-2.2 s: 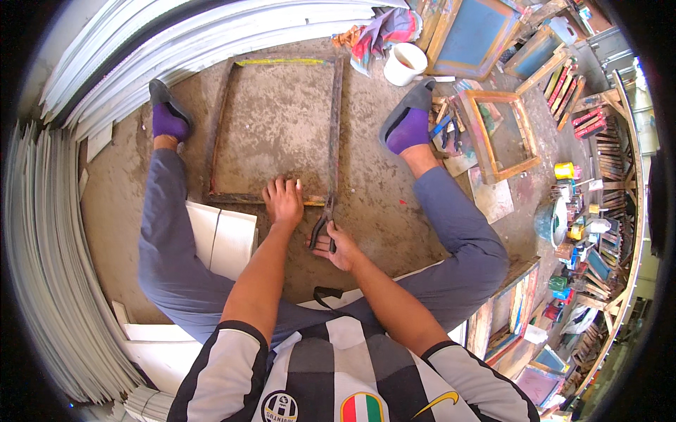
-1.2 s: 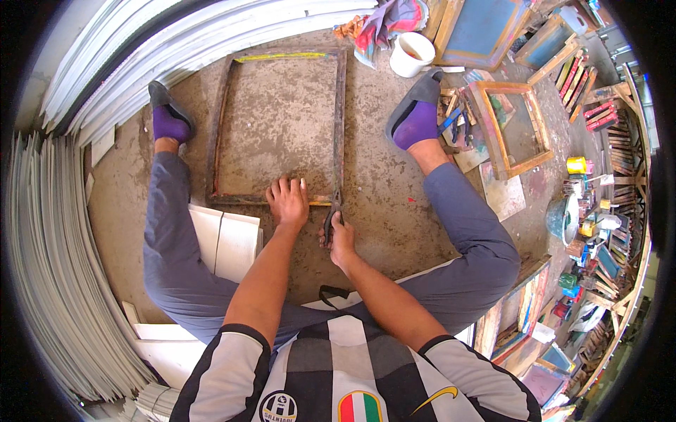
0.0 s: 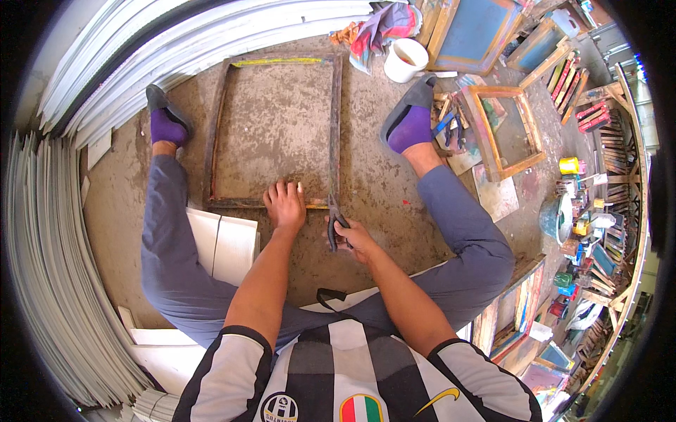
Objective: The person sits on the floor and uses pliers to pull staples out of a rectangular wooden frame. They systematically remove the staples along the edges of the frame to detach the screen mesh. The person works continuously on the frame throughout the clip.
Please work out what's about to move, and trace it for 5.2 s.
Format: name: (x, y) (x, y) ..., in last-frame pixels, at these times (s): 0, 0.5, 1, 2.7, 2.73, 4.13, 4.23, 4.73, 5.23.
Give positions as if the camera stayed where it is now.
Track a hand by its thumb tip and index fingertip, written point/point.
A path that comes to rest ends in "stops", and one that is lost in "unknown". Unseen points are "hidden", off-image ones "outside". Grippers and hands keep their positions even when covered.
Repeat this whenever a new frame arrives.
black-handled pliers: (335, 219) (348, 212) (348, 208) (352, 199) (352, 199) (342, 207) (344, 206) (344, 200) (340, 201)
right hand: (334, 221)/(327, 221) (354, 212)/(349, 214) (350, 203)/(348, 212) (346, 205)/(360, 206) (347, 205)/(360, 207) (341, 204)/(347, 213) (342, 201)/(349, 210) (339, 197)/(348, 209) (335, 197)/(344, 212)

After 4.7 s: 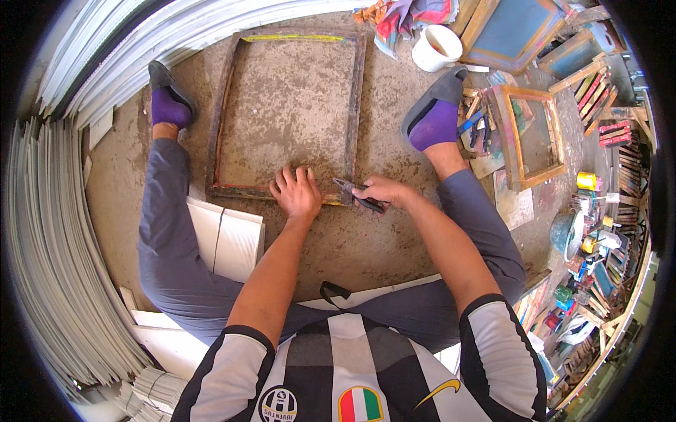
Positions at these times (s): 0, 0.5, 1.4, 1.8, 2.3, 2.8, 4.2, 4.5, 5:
black-handled pliers: (357, 194) (353, 195) (357, 195) (361, 200) (367, 207) (366, 199) (363, 197) (363, 196) (356, 200)
left hand: (309, 174)/(301, 169) (310, 173)/(301, 169) (310, 173)/(301, 169) (311, 170)/(303, 167) (313, 170)/(304, 168) (348, 180)/(339, 177) (345, 181)/(335, 175) (347, 181)/(337, 176) (327, 193)/(320, 188)
right hand: (352, 191)/(360, 203) (347, 191)/(356, 207) (352, 188)/(363, 202) (342, 188)/(358, 192) (367, 201)/(365, 215) (367, 195)/(360, 205) (362, 193)/(359, 201) (361, 196)/(361, 202) (356, 199)/(356, 205)

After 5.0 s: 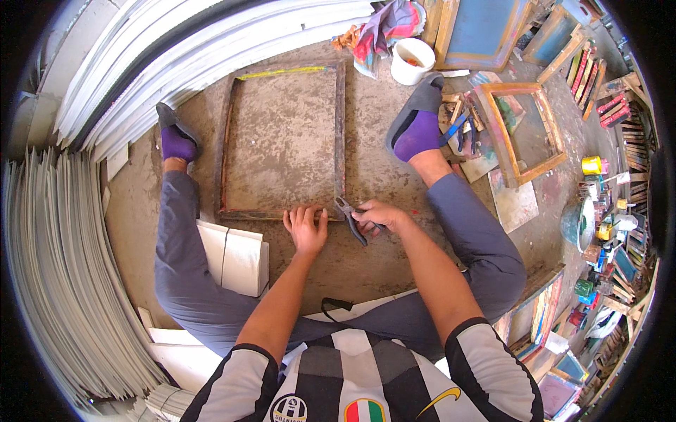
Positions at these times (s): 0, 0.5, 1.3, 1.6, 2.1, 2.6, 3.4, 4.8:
black-handled pliers: (352, 216) (354, 214) (354, 212) (360, 222) (368, 217) (367, 210) (350, 214) (349, 207)
left hand: (324, 212)/(317, 208) (323, 211)/(318, 209) (318, 194)/(310, 186) (321, 193)/(312, 187) (342, 210)/(331, 207) (355, 232)/(352, 210) (333, 200)/(328, 201) (326, 191)/(320, 192)
right hand: (351, 215)/(353, 221) (349, 208)/(350, 223) (347, 208)/(354, 221) (359, 219)/(362, 228) (368, 213)/(365, 221) (367, 209)/(364, 216) (350, 204)/(351, 212) (341, 207)/(347, 216)

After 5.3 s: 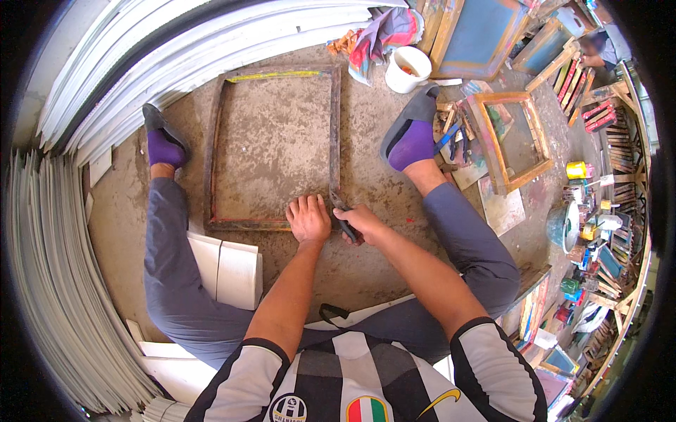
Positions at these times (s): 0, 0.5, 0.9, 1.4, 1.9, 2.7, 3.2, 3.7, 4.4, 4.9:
black-handled pliers: (344, 214) (352, 215) (345, 207) (351, 202) (347, 198) (342, 206) (351, 205) (346, 186) (360, 203) (370, 195)
left hand: (320, 199)/(313, 196) (321, 199)/(314, 198) (321, 201)/(315, 200) (322, 202)/(315, 202) (322, 202)/(316, 202) (322, 200)/(316, 201) (323, 201)/(318, 201) (323, 201)/(317, 202) (330, 201)/(315, 185) (340, 198)/(326, 173)
right hand: (335, 209)/(343, 223) (352, 216)/(353, 220) (346, 203)/(348, 212) (353, 203)/(354, 203) (345, 196)/(350, 201) (334, 197)/(342, 213) (352, 204)/(352, 212) (345, 182)/(349, 190) (361, 203)/(362, 211) (370, 197)/(367, 205)

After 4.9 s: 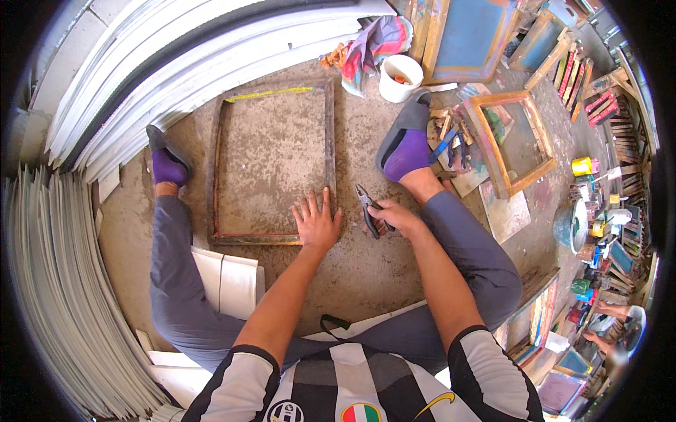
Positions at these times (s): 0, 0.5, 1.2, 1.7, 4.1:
black-handled pliers: (369, 207) (379, 221) (357, 248) (340, 242) (331, 225)
left hand: (339, 211)/(324, 186) (340, 228)/(323, 206) (327, 242)/(320, 220) (322, 238)/(311, 224) (309, 225)/(305, 224)
right hand: (368, 208)/(366, 216) (378, 223)/(377, 232) (353, 248)/(353, 250) (335, 238)/(336, 244) (331, 222)/(333, 225)

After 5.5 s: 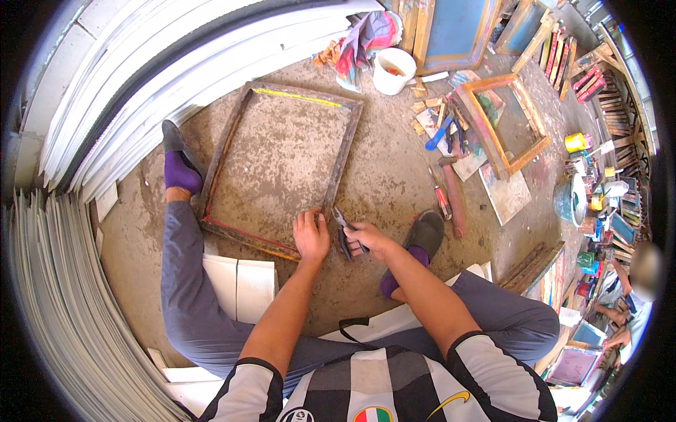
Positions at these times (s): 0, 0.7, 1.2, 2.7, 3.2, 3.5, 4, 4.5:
black-handled pliers: (345, 229) (339, 214) (348, 202) (346, 204) (348, 201) (348, 199) (346, 205) (346, 213)
right hand: (342, 228)/(341, 234) (340, 211)/(341, 218) (342, 197)/(345, 203) (346, 200)/(343, 207) (344, 194)/(349, 202) (342, 192)/(347, 205) (337, 196)/(344, 210) (343, 207)/(339, 217)

